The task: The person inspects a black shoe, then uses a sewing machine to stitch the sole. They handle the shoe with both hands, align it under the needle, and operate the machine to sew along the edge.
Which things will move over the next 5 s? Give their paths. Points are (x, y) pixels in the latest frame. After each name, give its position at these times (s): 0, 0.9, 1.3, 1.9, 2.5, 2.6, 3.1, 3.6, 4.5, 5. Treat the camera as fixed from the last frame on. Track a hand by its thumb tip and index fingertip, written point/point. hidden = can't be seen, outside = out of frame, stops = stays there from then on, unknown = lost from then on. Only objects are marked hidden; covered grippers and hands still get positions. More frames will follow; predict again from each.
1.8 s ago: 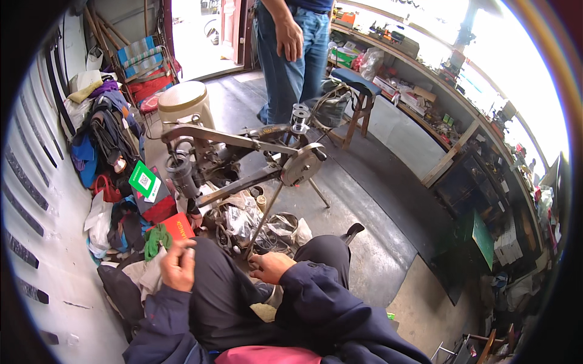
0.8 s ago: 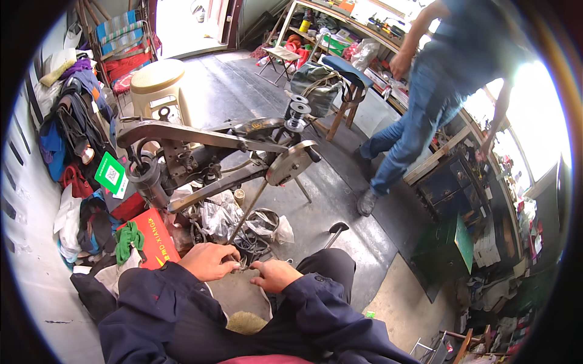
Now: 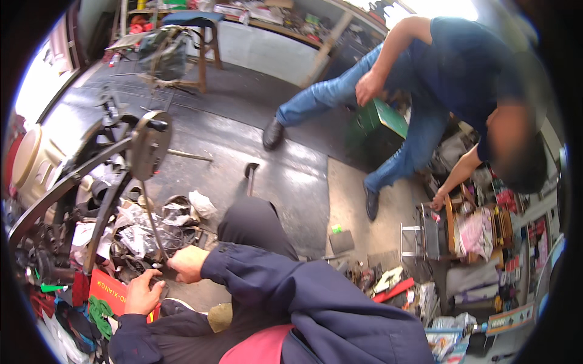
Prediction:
black leather shoe: (272, 135) (272, 135) (272, 135) (272, 135) (272, 135) (272, 135) (272, 135) (272, 135) (272, 135) (265, 171)
left hand: (162, 285)/(157, 275) (174, 281)/(171, 274) (174, 280)/(171, 272) (173, 279)/(172, 272) (171, 279)/(174, 272) (170, 280)/(173, 272) (170, 279)/(173, 272) (173, 278)/(172, 272) stops
right hand: (182, 280)/(178, 268) (177, 283)/(175, 269) (184, 283)/(178, 268) (188, 285)/(175, 270) (189, 286)/(174, 272) (188, 287)/(174, 271) (188, 287)/(174, 271) (178, 268)/(172, 255) (292, 152)/(288, 153) (285, 158)/(290, 145)

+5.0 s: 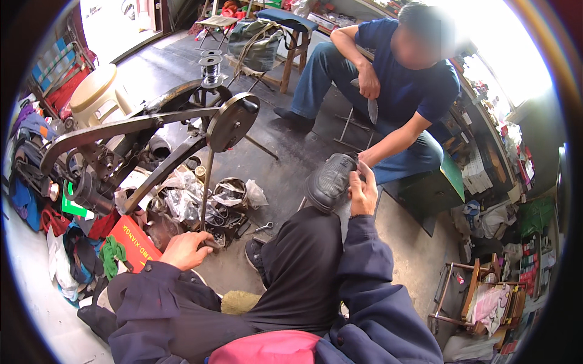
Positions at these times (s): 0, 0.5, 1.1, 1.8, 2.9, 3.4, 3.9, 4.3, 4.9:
black leather shoe: (330, 182) (326, 171) (204, 234) (182, 247) (187, 242) (188, 241) (179, 239) (182, 239) (186, 242)
left hand: (211, 251)/(210, 241) (214, 247)/(213, 235) (168, 257)/(188, 243) (142, 269)/(163, 254) (139, 262)/(168, 248) (144, 258)/(160, 245) (154, 257)/(153, 246) (159, 253)/(154, 244) (166, 253)/(161, 242)
right hand: (351, 176)/(359, 166) (333, 145)/(334, 153) (198, 214)/(200, 219) (169, 222)/(170, 222) (181, 217)/(187, 220) (182, 220)/(187, 220) (188, 246)/(182, 231) (183, 261)/(181, 257) (184, 260)/(187, 257)

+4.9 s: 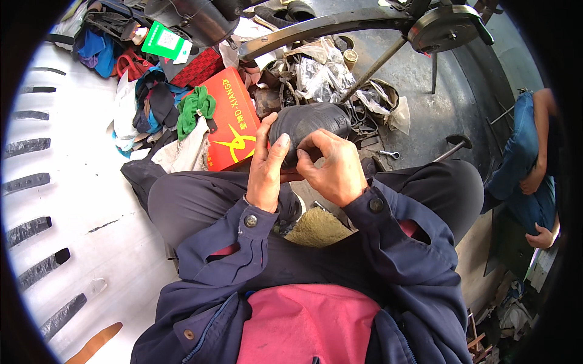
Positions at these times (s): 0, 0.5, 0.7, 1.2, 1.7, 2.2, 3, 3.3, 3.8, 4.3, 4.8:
black leather shoe: (308, 127) (310, 128) (311, 124) (313, 128) (315, 127) (318, 129) (322, 132) (320, 132) (318, 144) (312, 151) (322, 163)
left hand: (281, 135)/(276, 115) (279, 136)/(276, 117) (287, 138)/(277, 113) (282, 138)/(281, 119) (290, 142)/(280, 115) (289, 140)/(285, 118) (290, 141)/(289, 120) (283, 139)/(285, 119) (269, 138)/(282, 115) (254, 134)/(283, 116) (273, 127)/(306, 120)
right hand: (302, 154)/(307, 151) (301, 154)/(302, 153) (303, 155)/(306, 151) (308, 145)/(308, 149) (306, 156)/(307, 150) (306, 156)/(305, 160) (311, 163)/(312, 162) (312, 155)/(312, 158) (364, 118)/(349, 142) (383, 133)/(341, 138) (366, 154)/(327, 142)

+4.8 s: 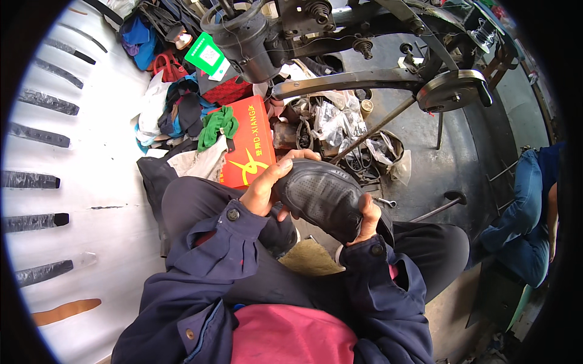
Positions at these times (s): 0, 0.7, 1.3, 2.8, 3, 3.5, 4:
black leather shoe: (323, 197) (330, 203) (347, 210) (347, 211) (346, 209) (347, 210) (351, 209)
left hand: (289, 159)/(316, 159) (295, 164)/(318, 165) (300, 172)/(315, 166) (297, 177)/(316, 168) (295, 176)/(315, 166) (299, 178)/(315, 166) (293, 189)/(301, 163)
right hand: (363, 196)/(331, 181) (358, 184)/(323, 176) (314, 196)/(303, 192) (302, 202)/(294, 202) (304, 201)/(294, 203) (301, 203)/(293, 205) (310, 196)/(296, 203)

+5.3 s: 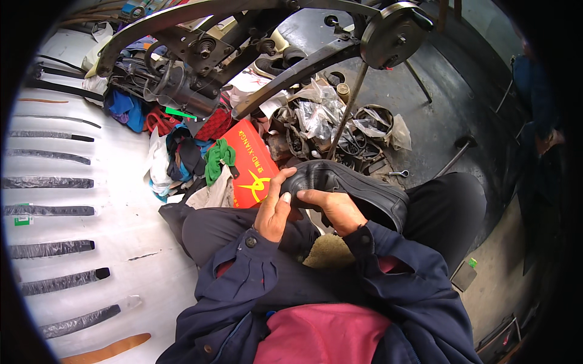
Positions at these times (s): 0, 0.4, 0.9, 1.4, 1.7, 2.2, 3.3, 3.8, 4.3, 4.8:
black leather shoe: (343, 189) (342, 192) (342, 191) (338, 192) (341, 191) (342, 191) (343, 191) (338, 190) (337, 194) (363, 176)
left hand: (286, 196)/(293, 171) (286, 198)/(295, 172) (287, 199)/(295, 171) (283, 198)/(292, 171) (285, 198)/(295, 172) (289, 202)/(295, 173) (285, 201)/(293, 172) (298, 194)/(297, 174) (262, 179)/(262, 169) (220, 188)/(216, 175)
right hand: (303, 190)/(303, 203) (306, 188)/(300, 189) (308, 189)/(303, 184) (308, 192)/(300, 188) (308, 191)/(301, 187) (304, 192)/(297, 192) (306, 191)/(300, 193) (316, 192)/(309, 187) (339, 190)/(337, 188) (367, 170)/(373, 162)

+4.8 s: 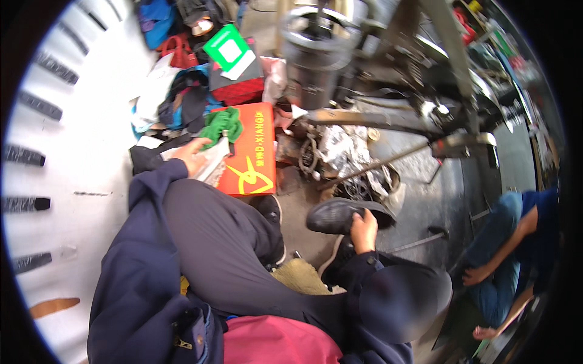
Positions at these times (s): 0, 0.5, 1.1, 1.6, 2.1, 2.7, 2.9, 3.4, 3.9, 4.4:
black leather shoe: (346, 217) (357, 226) (358, 225) (360, 223) stops
off-white cloth: (206, 160) (186, 161) (177, 166) (192, 174) stops
left hand: (207, 158)/(209, 142) (221, 172)/(226, 155) (208, 189)/(207, 186) (208, 176)/(204, 178) (203, 150)/(198, 152) (184, 160)/(183, 154) (185, 158)/(178, 148) (186, 153)/(181, 150) (175, 148)/(174, 146) (169, 148)/(166, 142)
right hand: (354, 214)/(361, 209) (366, 222)/(371, 221) (368, 220)/(375, 218) (375, 217)/(382, 211) (375, 216)/(381, 209) (374, 213)/(378, 208) (374, 215)/(378, 210) (373, 215)/(376, 211) stops

